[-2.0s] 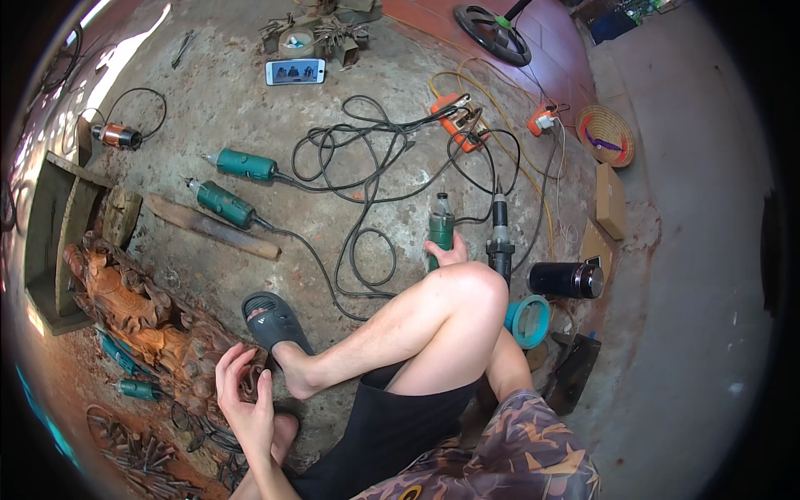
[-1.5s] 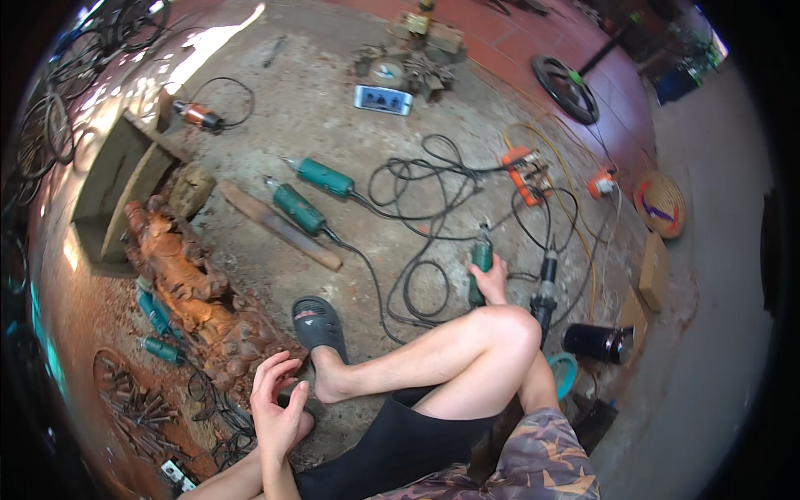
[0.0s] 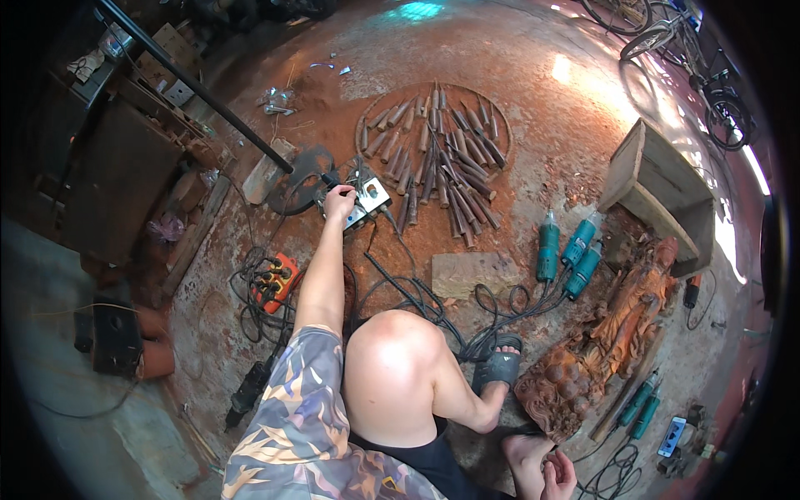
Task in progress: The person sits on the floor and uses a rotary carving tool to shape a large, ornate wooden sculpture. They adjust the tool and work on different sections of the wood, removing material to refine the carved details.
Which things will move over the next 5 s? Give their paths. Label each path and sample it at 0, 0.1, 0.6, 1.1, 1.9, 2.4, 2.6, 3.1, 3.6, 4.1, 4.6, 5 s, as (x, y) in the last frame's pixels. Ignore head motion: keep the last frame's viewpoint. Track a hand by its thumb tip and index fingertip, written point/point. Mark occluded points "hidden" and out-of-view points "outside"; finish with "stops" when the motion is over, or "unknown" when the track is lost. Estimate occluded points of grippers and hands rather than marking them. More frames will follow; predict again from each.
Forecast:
green rotary carving tool: hidden hidden hidden outside outside outside outside outside (578, 484) (580, 486) (578, 487) (574, 493)
left hand: (354, 193)/(352, 190) (357, 198)/(355, 195) (342, 206)/(341, 195) (368, 163)/(363, 145) (547, 488)/(561, 487) outside/(572, 498) outside (562, 489)/(579, 482) (573, 471)/(589, 462) (575, 473)/(590, 463) stops
right hand: (547, 462)/(556, 449) (546, 461)/(555, 447) (562, 489)/(575, 477) outside outside outside outside outside outside/(588, 496) outside/(591, 497) outside/(591, 499) outside

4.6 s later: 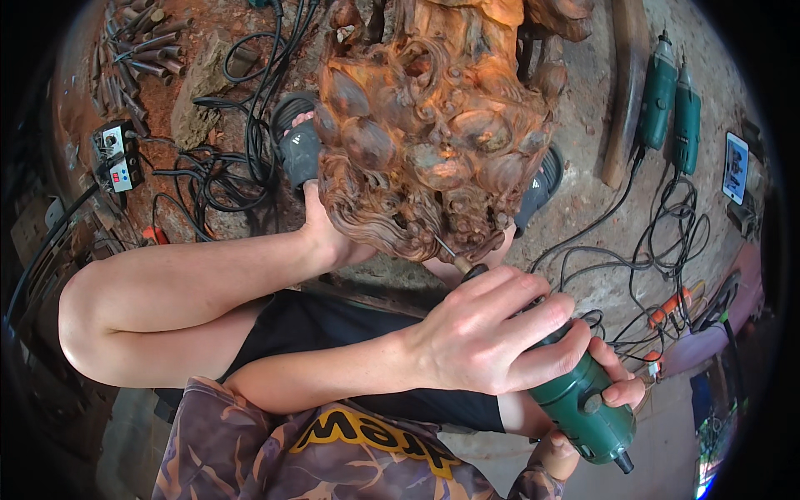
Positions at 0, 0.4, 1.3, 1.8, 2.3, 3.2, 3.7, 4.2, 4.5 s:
green rotary carving tool: (559, 377) (556, 385) (520, 395) (509, 401) (491, 414) (474, 416) (468, 418) (476, 413) (480, 411)
left hand: (547, 342)/(577, 325) (544, 351)/(568, 335) (521, 365)/(548, 359) (517, 376)/(545, 370) (502, 386)/(512, 378) (491, 389)/(513, 389) (482, 396)/(490, 389) (496, 387)/(502, 382) (492, 383)/(500, 377)
right hand: (523, 454)/(600, 396) (508, 460)/(589, 408) (484, 446)/(563, 422) (469, 441)/(542, 427) (440, 442)/(500, 457) (425, 447)/(483, 461) (413, 451)/(476, 467) (422, 435)/(488, 455) (420, 434)/(485, 455)

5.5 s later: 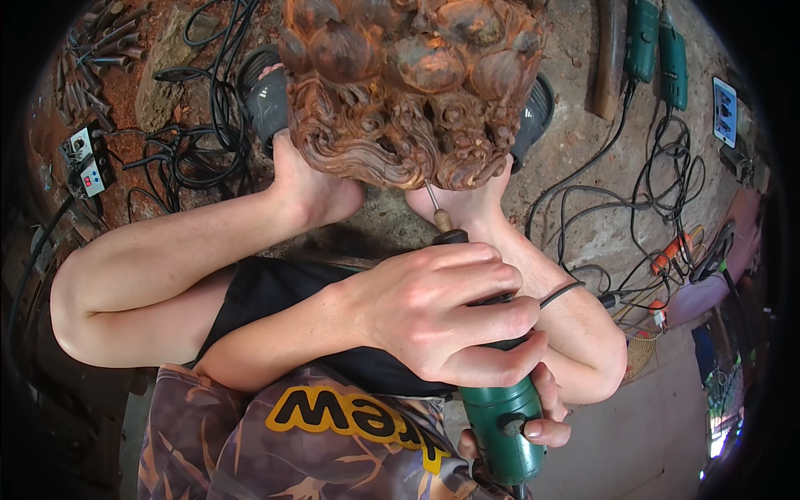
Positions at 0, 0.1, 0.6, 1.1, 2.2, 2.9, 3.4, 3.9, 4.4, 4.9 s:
green rotary carving tool: (496, 377) (493, 380) (492, 380) (490, 378) (485, 384) (475, 390) (476, 389) (467, 389) (503, 357) (462, 285)
left hand: (507, 348)/(537, 341) (507, 350)/(537, 342) (506, 348)/(531, 344) (507, 346)/(513, 338) (508, 350)/(509, 342) (493, 357)/(499, 348) (495, 359)/(497, 350) (488, 352)/(506, 356) (482, 321)/(528, 317) (439, 272)/(482, 263)
right hand: (438, 411)/(520, 422) (436, 417)/(517, 429) (434, 420)/(520, 434) (421, 410)/(512, 438) (418, 420)/(511, 440) (417, 440)/(494, 447) (406, 425)/(494, 445) (402, 424)/(493, 445) (564, 387)/(576, 316) (441, 321)/(481, 270)

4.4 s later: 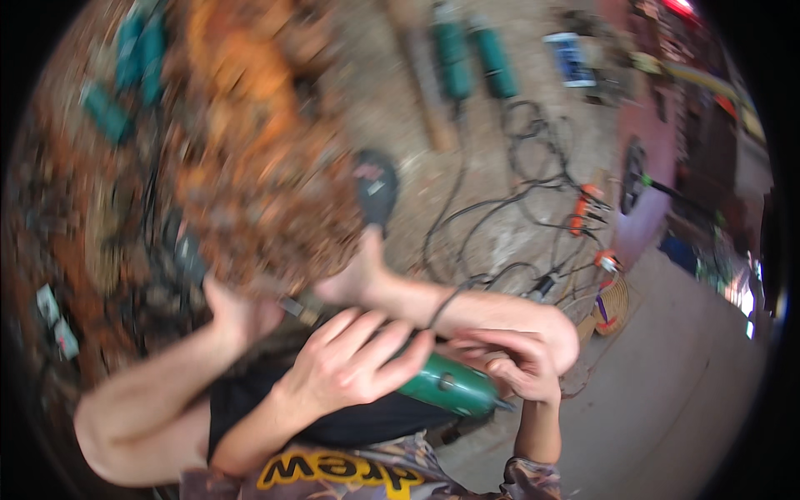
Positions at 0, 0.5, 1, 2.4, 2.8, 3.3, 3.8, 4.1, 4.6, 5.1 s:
green rotary carving tool: (422, 374) (381, 338) (386, 339) (404, 331) (407, 325) (412, 326) (418, 322) (423, 323) (434, 312) (435, 309)
left hand: (395, 356)/(424, 337) (357, 336)/(386, 315) (359, 332)/(391, 308) (383, 328)/(393, 314) (388, 319)/(398, 305) (394, 319)/(406, 303) (397, 317)/(411, 299) (401, 315)/(414, 298) (410, 307)/(424, 287) (412, 305)/(425, 281)
right hand: (487, 373)/(471, 318) (380, 372)/(392, 321) (385, 368)/(396, 318) (400, 356)/(415, 309) (404, 349)/(419, 301) (409, 351)/(424, 302) (415, 349)/(430, 298) (419, 352)/(435, 297) (433, 344)/(448, 286) (434, 342)/(449, 283)

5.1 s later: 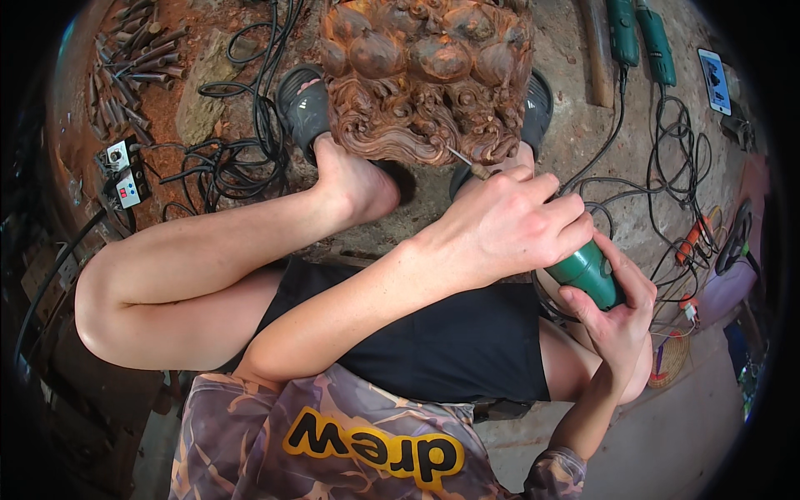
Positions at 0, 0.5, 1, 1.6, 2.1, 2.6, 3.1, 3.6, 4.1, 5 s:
green rotary carving tool: (570, 255) (574, 254) (578, 295) (532, 333) (524, 340) (516, 366) (471, 366) (499, 405) (512, 397) (518, 339)
left hand: (548, 241)/(572, 217) (552, 239)/(577, 216) (560, 264)/(592, 247) (540, 294)/(579, 275) (529, 297)/(553, 281) (523, 325)/(552, 312) (480, 300)/(508, 298) (506, 346)/(540, 343) (529, 340)/(554, 348) (537, 271)/(558, 296)
right hand: (555, 293)/(592, 232) (560, 295)/(597, 234) (573, 376)/(612, 282) (535, 362)/(579, 296) (535, 377)/(579, 314) (502, 368)/(550, 339) (480, 362)/(528, 300) (445, 425)/(529, 402) (456, 404)/(531, 396) (442, 385)/(532, 356)

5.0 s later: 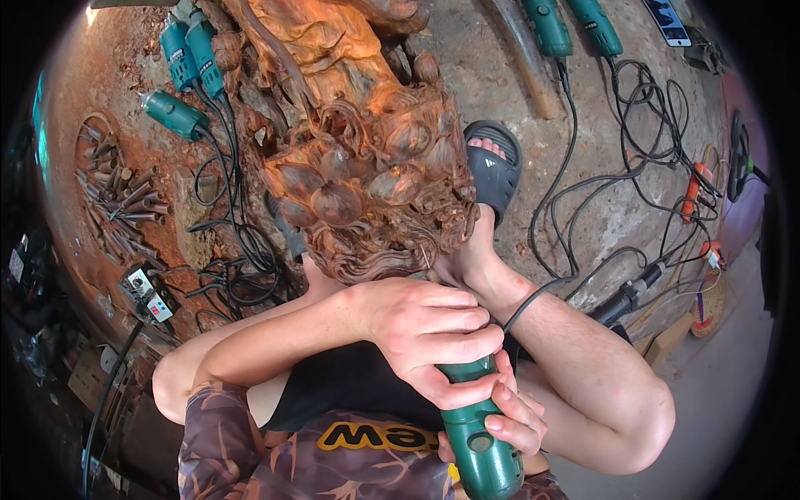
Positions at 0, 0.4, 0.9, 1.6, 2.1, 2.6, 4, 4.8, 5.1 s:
green rotary carving tool: (472, 406) (474, 405) (472, 405) (472, 406) (475, 406) (475, 408) (472, 409) (461, 409) (446, 399)
left hand: (492, 339)/(492, 377) (491, 341)/(496, 376) (494, 341)/(496, 379) (493, 341)/(495, 377) (491, 341)/(496, 376) (488, 346)/(496, 380) (486, 353)/(497, 378) (463, 358)/(473, 372) (450, 351)/(464, 376)
right hand: (425, 440)/(481, 420) (426, 438)/(484, 421) (427, 435)/(486, 421) (433, 432)/(484, 421) (433, 435)/(489, 420) (437, 430)/(485, 423) (438, 432)/(487, 420) (447, 425)/(465, 415) (432, 440)/(450, 438)

